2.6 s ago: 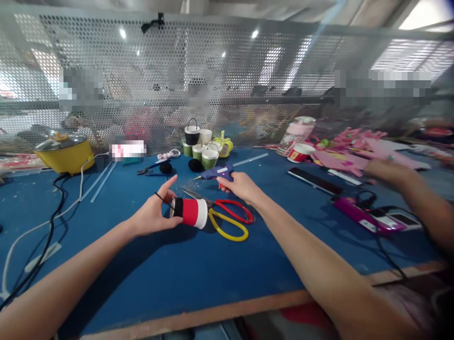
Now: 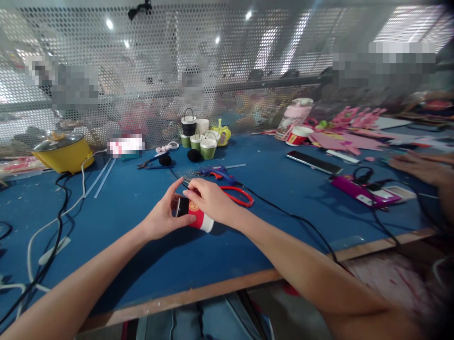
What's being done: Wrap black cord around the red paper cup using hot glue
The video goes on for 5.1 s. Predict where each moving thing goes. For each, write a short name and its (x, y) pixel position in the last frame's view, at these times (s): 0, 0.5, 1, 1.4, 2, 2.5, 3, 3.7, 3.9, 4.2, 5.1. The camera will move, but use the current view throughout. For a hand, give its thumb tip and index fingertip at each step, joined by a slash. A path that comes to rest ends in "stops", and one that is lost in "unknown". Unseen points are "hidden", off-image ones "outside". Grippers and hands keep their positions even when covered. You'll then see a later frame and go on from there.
red paper cup: (195, 214) (194, 213) (194, 213) (199, 216) (201, 214) (194, 208) (186, 203) (182, 203) stops
blue hot glue gun: (220, 174) (220, 174) (220, 174) (217, 170) (215, 167) (214, 166) (207, 172) (205, 189) stops
black cord: (182, 193) (182, 190) (182, 187) (175, 188) (171, 198) (166, 194) (160, 190) stops
left hand: (194, 216)/(183, 179) (195, 220)/(185, 177) (190, 211)/(180, 179) (195, 216)/(190, 195) (195, 219)/(180, 169) (187, 212)/(174, 167) (180, 207)/(169, 165) (177, 203)/(164, 166) (178, 203)/(164, 165) (177, 203)/(165, 165) (177, 207)/(169, 164)
right hand: (185, 191)/(191, 197) (185, 191)/(191, 195) (185, 190)/(190, 194) (163, 169)/(167, 172) (188, 143)/(188, 152) (219, 175)/(218, 168) (210, 188)/(210, 188) (208, 200)/(221, 207) stops

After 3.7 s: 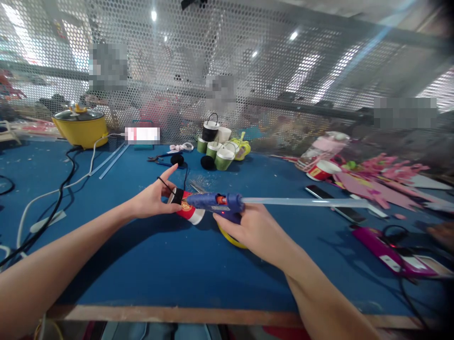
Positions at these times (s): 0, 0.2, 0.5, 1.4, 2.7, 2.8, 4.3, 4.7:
blue hot glue gun: (220, 203) (220, 202) (220, 203) (222, 204) (227, 197) (226, 196) (220, 205) (225, 197)
left hand: (181, 207)/(177, 164) (182, 207)/(177, 164) (182, 206)/(178, 163) (180, 211)/(183, 164) (180, 214)/(188, 167) (180, 214)/(188, 167) (181, 211)/(182, 162) (181, 213)/(184, 165)
right hand: (217, 214)/(229, 226) (218, 214)/(231, 226) (221, 214)/(230, 224) (219, 212)/(229, 225) (224, 207)/(234, 221) (224, 206)/(233, 221) (221, 217)/(235, 229) (222, 206)/(233, 219)

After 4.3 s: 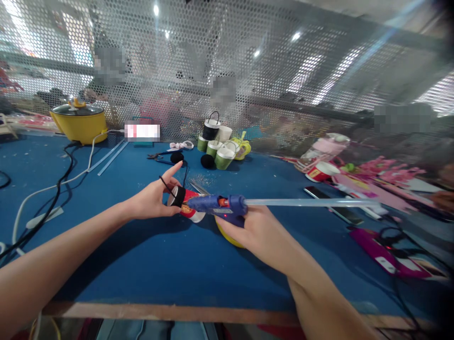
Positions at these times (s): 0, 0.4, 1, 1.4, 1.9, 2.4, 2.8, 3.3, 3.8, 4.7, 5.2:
red paper cup: (187, 206) (190, 206) (190, 207) (195, 221) (199, 240) (203, 231) (206, 230) (206, 229) (202, 225) stops
blue hot glue gun: (220, 205) (225, 196) (228, 178) (225, 183) (234, 188) stops
black cord: (167, 186) (168, 188) (168, 188) (174, 194) (176, 200) (201, 185) (205, 193) (203, 194) (197, 198) (198, 198) (194, 200)
left hand: (180, 209)/(182, 160) (180, 211)/(184, 163) (182, 212)/(185, 164) (187, 222)/(191, 178) (192, 235)/(199, 182) (192, 233)/(198, 185) (193, 235)/(203, 182) (191, 233)/(206, 185) (198, 227)/(195, 186) (195, 230)/(200, 186) (196, 228)/(196, 188)
right hand: (220, 216)/(235, 229) (222, 205)/(232, 219) (225, 187)/(229, 189) (228, 185)/(230, 195) (177, 215)/(178, 220) (201, 197)/(206, 204) (202, 196)/(210, 206) (203, 198)/(209, 209) (199, 203)/(201, 210) (200, 199)/(206, 209) (197, 202)/(204, 210)

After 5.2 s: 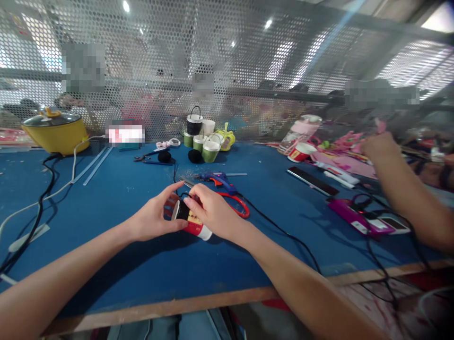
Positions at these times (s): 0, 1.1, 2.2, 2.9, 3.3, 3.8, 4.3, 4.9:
red paper cup: (193, 220) (195, 218) (184, 205) (183, 204) (184, 205) stops
blue hot glue gun: (219, 179) (215, 179) (213, 193) (213, 199) (214, 201) (216, 193) (218, 191) (217, 189)
black cord: (184, 195) (166, 200) (158, 188) (159, 188) (159, 189) (159, 191) (160, 194) (161, 196)
left hand: (188, 222)/(184, 184) (185, 221)/(180, 173) (178, 207)/(167, 167) (178, 208)/(167, 168) (178, 207)/(167, 168) (178, 212)/(172, 167) (177, 213)/(175, 167) (176, 215)/(178, 169)
right hand: (187, 197)/(194, 204) (222, 185)/(226, 185) (214, 204)/(221, 215) (215, 207)/(214, 211) (215, 210)/(214, 212) (217, 204)/(233, 216) (214, 200)/(217, 209) (215, 198)/(217, 206)

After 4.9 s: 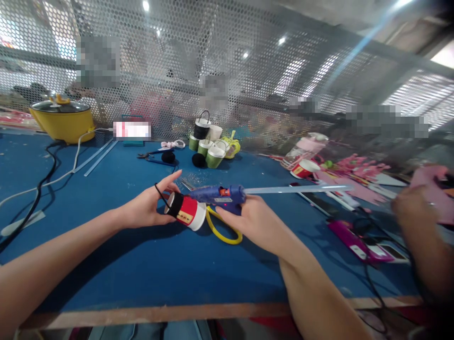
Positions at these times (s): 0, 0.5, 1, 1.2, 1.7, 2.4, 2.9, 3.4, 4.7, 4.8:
red paper cup: (187, 211) (187, 211) (185, 209) (185, 209) (187, 210) (187, 209) (188, 210) (181, 205) (194, 223) (193, 223)
blue hot glue gun: (221, 195) (222, 199) (220, 205) (219, 207) (222, 200) (223, 178) (217, 180) (228, 185) stops
black cord: (162, 195) (163, 195) (163, 192) (163, 192) (162, 194) (162, 193) (164, 193) (165, 195) (193, 191) (192, 190)
left hand: (176, 216)/(183, 170) (175, 217)/(182, 170) (178, 215)/(179, 168) (177, 213)/(178, 168) (176, 216)/(180, 169) (176, 216)/(179, 169) (178, 217)/(180, 170) (180, 221)/(181, 171) (181, 231)/(192, 182) (183, 236)/(191, 180)
right hand: (218, 205)/(219, 213) (218, 208)/(219, 217) (218, 215)/(228, 229) (218, 217)/(226, 231) (218, 209)/(216, 216) (218, 190)/(224, 193) (220, 181)/(224, 191) (166, 205)/(167, 207) (191, 195)/(195, 202) (190, 195)/(195, 202)

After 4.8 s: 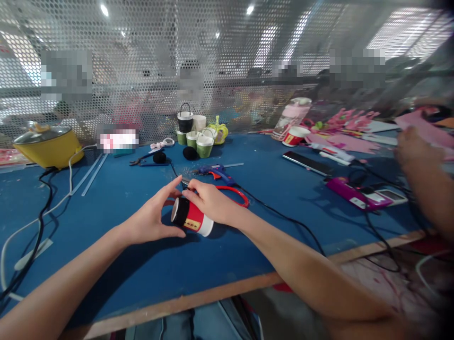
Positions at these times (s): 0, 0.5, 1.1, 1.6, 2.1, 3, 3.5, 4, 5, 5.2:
red paper cup: (193, 216) (190, 221) (191, 221) (193, 219) (202, 233) (188, 209) (184, 205) stops
blue hot glue gun: (217, 172) (217, 172) (217, 172) (217, 172) (217, 172) (219, 163) (211, 191) (211, 195) (213, 193) (212, 187)
black cord: (184, 185) (179, 191) (181, 190) (188, 187) (168, 199) (161, 196) (157, 191) (157, 192) stops
left hand: (185, 231)/(181, 177) (193, 226)/(180, 182) (192, 228)/(182, 180) (188, 220)/(179, 185) (192, 240)/(196, 190) (182, 217)/(169, 169) (179, 209)/(161, 168) (180, 210)/(162, 168) (180, 214)/(167, 166) (179, 215)/(167, 167)
right hand: (184, 191)/(190, 196) (181, 196)/(187, 202) (183, 194)/(191, 201) (187, 182)/(192, 189) (163, 171)/(164, 177) (214, 176)/(219, 181) (210, 203)/(220, 209) (210, 206)/(208, 206) (211, 204)/(224, 213) (210, 199)/(214, 203)

